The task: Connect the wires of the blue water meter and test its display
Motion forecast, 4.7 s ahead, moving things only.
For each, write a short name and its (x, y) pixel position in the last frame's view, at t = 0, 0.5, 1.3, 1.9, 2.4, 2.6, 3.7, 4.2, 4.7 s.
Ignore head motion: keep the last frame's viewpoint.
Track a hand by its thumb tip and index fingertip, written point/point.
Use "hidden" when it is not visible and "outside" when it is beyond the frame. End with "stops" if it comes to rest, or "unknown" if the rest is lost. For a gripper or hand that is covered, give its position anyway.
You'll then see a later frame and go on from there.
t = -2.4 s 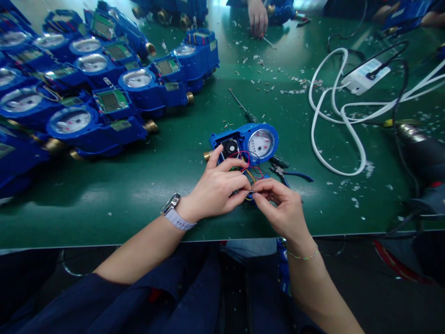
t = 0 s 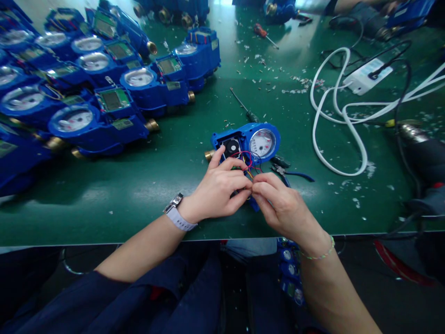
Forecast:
blue display module with wires: (254, 201) (255, 195) (258, 202) (250, 205) (252, 207) (253, 204) (273, 206) (274, 206) (270, 206)
left hand: (250, 189)/(249, 194) (243, 178)/(244, 181) (250, 195)/(247, 193) (236, 179)/(230, 183) (255, 204)/(252, 192) (252, 196)/(249, 193) (230, 178)/(232, 189) (261, 193)/(264, 194) (252, 188)/(247, 193)
right hand: (256, 192)/(249, 194) (250, 196)/(250, 180) (262, 198)/(257, 185) (264, 200)/(256, 193) (262, 200)/(254, 195) (268, 196)/(277, 178) (275, 197)/(270, 183) (275, 198)/(269, 182) (272, 199)/(267, 184)

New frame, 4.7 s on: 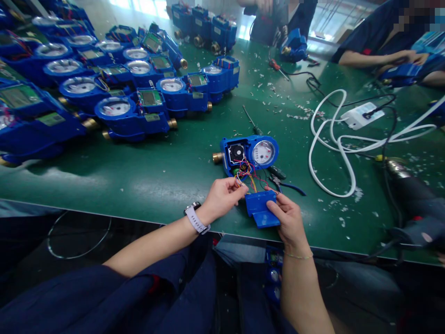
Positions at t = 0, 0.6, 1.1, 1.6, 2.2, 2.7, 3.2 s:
left hand: (250, 187)/(244, 192) (245, 182)/(240, 187) (251, 191)/(248, 189) (250, 190)/(247, 192) (252, 188)/(248, 192) (250, 187)/(242, 188) (234, 174)/(229, 179)

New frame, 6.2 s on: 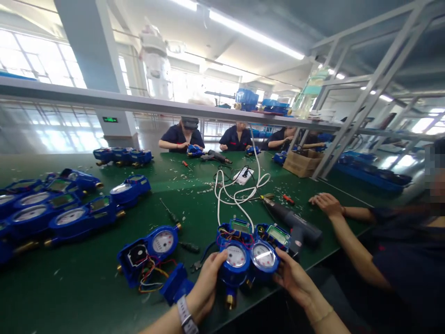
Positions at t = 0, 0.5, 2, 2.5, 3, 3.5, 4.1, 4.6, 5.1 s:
blue water meter: (235, 254) (243, 230) (246, 220) (246, 220) (246, 220) (246, 220) (246, 220) hidden hidden
blue water meter: (268, 252) hidden (265, 211) (265, 211) (265, 211) (265, 211) (265, 211) hidden hidden
blue water meter: (38, 218) (38, 218) (13, 262) outside (53, 286) (205, 240) (235, 224) (229, 217) hidden
blue water meter: (83, 219) (83, 219) (88, 216) (79, 237) (147, 248) (254, 289) (265, 246) hidden hidden
left hand: (227, 250)/(228, 252) (230, 223)/(223, 220) outside outside outside/(14, 279) (192, 241)/(199, 240) (235, 219)/(232, 222) (219, 218)/(215, 206) (11, 228)/outside

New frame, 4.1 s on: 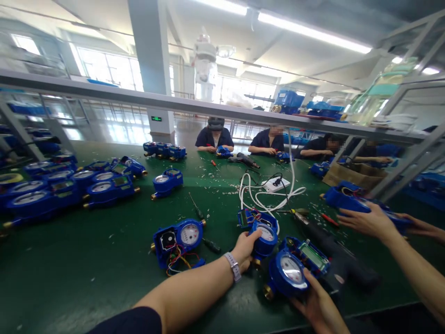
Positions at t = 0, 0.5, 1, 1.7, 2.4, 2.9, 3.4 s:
blue water meter: (260, 234) (251, 225) hidden hidden hidden hidden hidden
blue water meter: (168, 182) (168, 182) (168, 182) (180, 170) (182, 176) (200, 175) (200, 160)
blue water meter: (110, 190) (110, 190) (110, 190) (153, 175) (157, 175) (178, 167) (185, 153)
blue water meter: (42, 201) (42, 201) (42, 201) (42, 201) (42, 201) (105, 194) hidden
blue water meter: hidden (115, 176) (115, 176) (115, 176) (121, 181) (148, 185) (173, 183)
blue water meter: hidden hidden (91, 172) (91, 172) (99, 178) (140, 178) hidden
blue water meter: hidden hidden hidden (127, 165) (127, 165) (133, 158) (133, 153)
left hand: (263, 229)/(258, 231) (250, 225)/(244, 211) (92, 196)/(85, 195) (132, 176)/(128, 170) (112, 167)/(100, 167) (147, 168)/(135, 167) unknown

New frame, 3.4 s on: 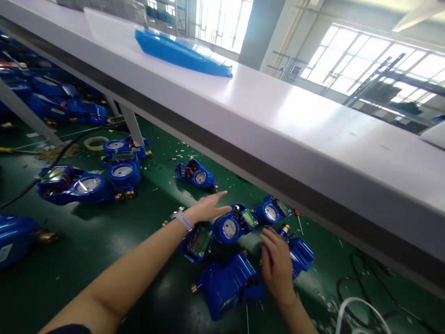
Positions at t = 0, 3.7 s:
blue water meter: (76, 186) (147, 202)
right hand: (259, 251)/(252, 239) (204, 283)/(206, 257)

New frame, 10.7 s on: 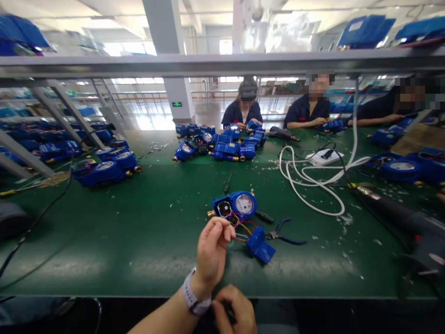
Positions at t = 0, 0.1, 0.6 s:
left hand: (220, 220)/(227, 226) (215, 220)/(222, 221) (226, 218)/(224, 198)
right hand: (222, 301)/(217, 304) (230, 299)/(226, 294) (253, 257)/(273, 233)

